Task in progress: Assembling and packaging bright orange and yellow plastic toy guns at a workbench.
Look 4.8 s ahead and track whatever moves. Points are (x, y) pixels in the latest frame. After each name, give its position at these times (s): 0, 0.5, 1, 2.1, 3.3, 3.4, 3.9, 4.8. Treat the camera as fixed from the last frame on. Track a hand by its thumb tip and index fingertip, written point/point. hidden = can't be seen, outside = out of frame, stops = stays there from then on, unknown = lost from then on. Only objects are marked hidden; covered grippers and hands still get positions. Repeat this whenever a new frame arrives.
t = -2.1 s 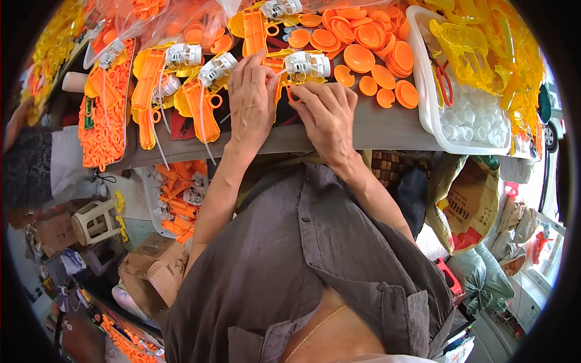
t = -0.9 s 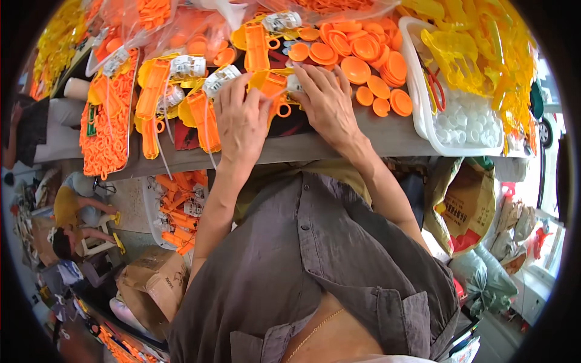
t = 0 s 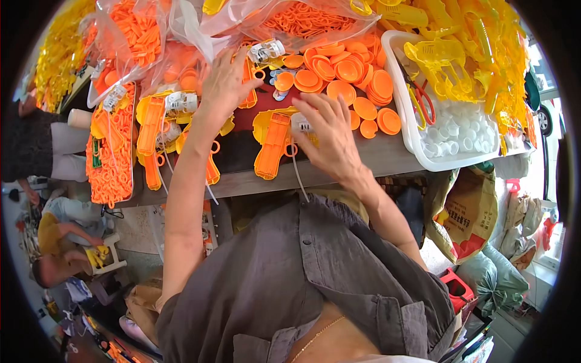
orange and yellow toy gun assembly: (251, 64) (250, 62) (256, 64) (251, 72) (251, 73) (251, 74) (249, 81) (248, 67)
left hand: (253, 79)/(242, 46) (262, 89)/(245, 48) (257, 93)/(252, 53) (256, 59)/(260, 54) (257, 58)/(268, 52) (256, 57)/(265, 51) (256, 63)/(262, 57) (242, 41)/(247, 50)
right hand: (294, 130)/(293, 101) (279, 64)/(279, 62) (275, 57)/(278, 56) (269, 56)/(267, 48) (270, 60)/(267, 48) (270, 60)/(267, 48) (268, 58)/(271, 46) (270, 62)/(266, 48)

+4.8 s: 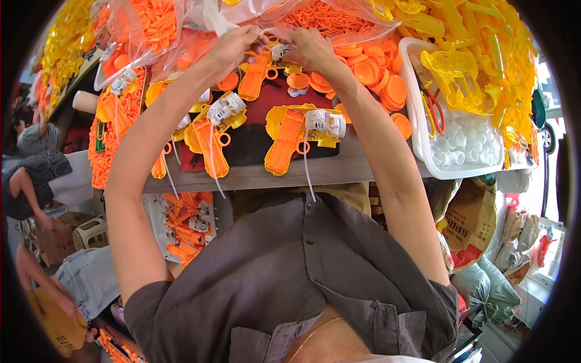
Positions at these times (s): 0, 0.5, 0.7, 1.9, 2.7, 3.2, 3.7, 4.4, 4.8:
orange and yellow toy gun assembly: (297, 125) (297, 125) (297, 125) (284, 101) (278, 90) (291, 86) (291, 86) (305, 85) (282, 84)
orange and yellow toy gun assembly: (263, 62) (278, 57) (269, 54) (265, 53) stops
orange and yellow toy gun assembly: (165, 93) (165, 93) (165, 93) (165, 93) (170, 97) (235, 99) (342, 36) (329, 39) (329, 39)
left hand: (260, 34)/(264, 44) (271, 70)/(283, 55) (271, 77)/(284, 58) (258, 81)/(271, 61) (168, 121)/(154, 98) (218, 136)/(205, 101) (338, 58)/(323, 29) (320, 104)/(311, 70) (273, 119)/(266, 90)
right hand: (285, 58)/(282, 44) (293, 64)/(290, 36) (295, 65)/(292, 54) (293, 128)/(290, 103) (280, 116)/(284, 86) (340, 137)/(348, 113) (340, 95)/(358, 69) (342, 111)/(358, 84) (418, 164)/(417, 140)

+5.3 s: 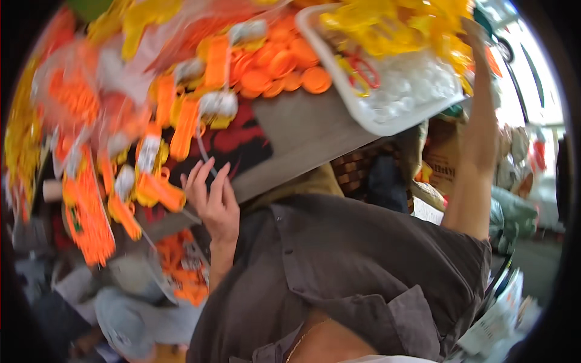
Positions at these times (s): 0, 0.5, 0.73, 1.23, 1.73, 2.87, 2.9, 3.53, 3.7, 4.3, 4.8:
yellow toy gun shell half: hidden (436, 37) (277, 117) (263, 124) (268, 123) (263, 124) stops
white motor mechanism with tube: hidden hidden hidden hidden hidden hidden hidden (141, 248) (166, 206) (206, 160) (205, 160)
orange battery holder with wires: hidden hidden hidden hidden hidden hidden hidden (177, 282) (201, 248) (237, 219) (244, 215)
left hand: (223, 178)/(226, 168) (223, 174)/(220, 160) (232, 185)/(229, 174) (176, 289)/(170, 285) (83, 260)/(77, 254) (195, 254)/(186, 244) (194, 254)/(184, 245) (140, 270)/(123, 253) (169, 222)/(152, 210) (217, 183)/(186, 163) (197, 186)/(191, 145)
right hand: (458, 22)/(460, 19) (456, 79)/(459, 73) (326, 114)/(322, 103) (309, 112)/(317, 95) (310, 109)/(314, 95) (322, 113)/(321, 104) (322, 112)/(320, 104) (238, 184)/(227, 179) (205, 205)/(195, 199) (223, 170)/(217, 153) (223, 188)/(221, 177)

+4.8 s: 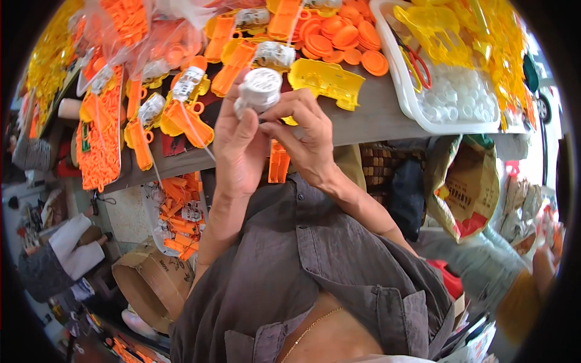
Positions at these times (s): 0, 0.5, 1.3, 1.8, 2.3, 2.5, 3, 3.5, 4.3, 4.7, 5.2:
yellow toy gun shell half: (322, 82) (322, 82) (300, 89) (314, 79) (321, 78) (315, 99) (310, 88) (318, 87) (290, 81) (284, 89) (284, 89)
white motor mechanism with tube: (259, 92) (388, 163) (339, 120) (334, 117) (334, 118) (339, 132) (323, 124) (323, 124) (309, 108) (309, 111) (315, 112)
orange battery holder with wires: (279, 162) (346, 147) (372, 151) (372, 154) (368, 153) (365, 154) (359, 150) (355, 139) (349, 41) (273, 94) (270, 98)
left hand: (245, 110)/(249, 73) (284, 128)/(300, 126) (289, 91)/(285, 73) (299, 78)/(303, 61) (308, 83)/(312, 65) (307, 100)/(305, 85) (309, 97)/(305, 92) (313, 96)/(305, 95) (292, 90)/(288, 87) (277, 94)/(265, 78) (265, 102)/(259, 87)
right hand: (265, 128)/(268, 115) (421, 109)/(410, 103) (325, 93)/(326, 91) (333, 94)/(338, 92) (332, 94)/(340, 95) (332, 105)/(340, 105) (359, 108)/(366, 97) (359, 154)/(355, 149) (367, 46)/(364, 34) (305, 107)/(299, 90) (310, 87)/(315, 83)

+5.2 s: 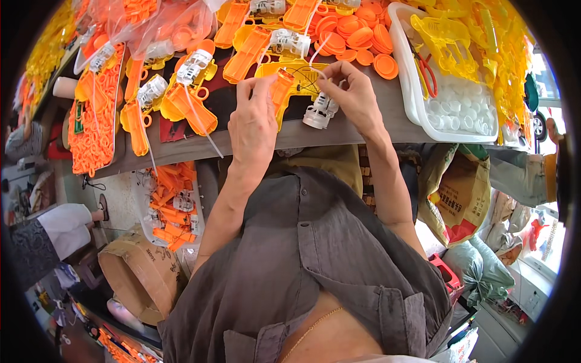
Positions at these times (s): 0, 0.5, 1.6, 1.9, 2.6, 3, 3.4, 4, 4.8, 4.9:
white motor mechanism with tube: (322, 108) (334, 93) (330, 82) (324, 85) (338, 87) (332, 85) (335, 85) hidden hidden hidden
orange battery holder with wires: (279, 90) (282, 97) (278, 92) (280, 89) (285, 89) (287, 86) (288, 86) stops
left hand: (273, 94)/(269, 77) (285, 110)/(276, 87) (280, 102)/(271, 78) (281, 101)/(274, 75) (287, 102)/(279, 76) (290, 101)/(281, 76) (291, 100)/(282, 76) (294, 99)/(284, 74) stops
right hand: (320, 83)/(324, 79) (357, 44)/(353, 44) (348, 88)/(361, 67) (327, 89)/(323, 75) (322, 78)/(325, 70) (313, 91)/(315, 83) (313, 89)/(309, 79) (314, 91)/(313, 82) stops

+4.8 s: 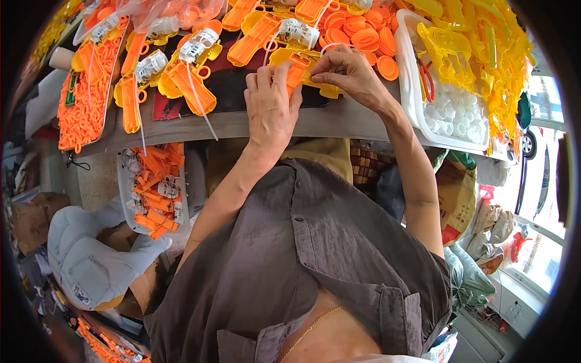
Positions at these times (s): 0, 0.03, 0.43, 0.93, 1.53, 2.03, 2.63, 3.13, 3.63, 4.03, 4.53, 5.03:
white motor mechanism with tube: hidden hidden (346, 88) (349, 89) (349, 88) (349, 89) (341, 78) (335, 69) (333, 62) (331, 69) (328, 69) (340, 84)
left hand: (296, 88)/(289, 63) (296, 88)/(290, 63) (297, 89)/(290, 65) (297, 90)/(292, 71) (297, 89)/(292, 70) (298, 89)/(293, 70) (295, 89)/(291, 71) (294, 91)/(291, 73) (290, 91)/(291, 71) (287, 88)/(285, 73) (287, 84)/(288, 71) (304, 83)/(308, 67)
right hand: (315, 79)/(315, 75) (315, 79)/(315, 74) (314, 75)/(314, 74) (313, 76)/(313, 74) (313, 75)/(311, 72) (312, 76)/(314, 70) (316, 68)/(313, 55) (315, 65)/(307, 57) (318, 73)/(309, 60) (320, 80)/(312, 64) (319, 82)/(310, 66) (342, 100)/(350, 67)

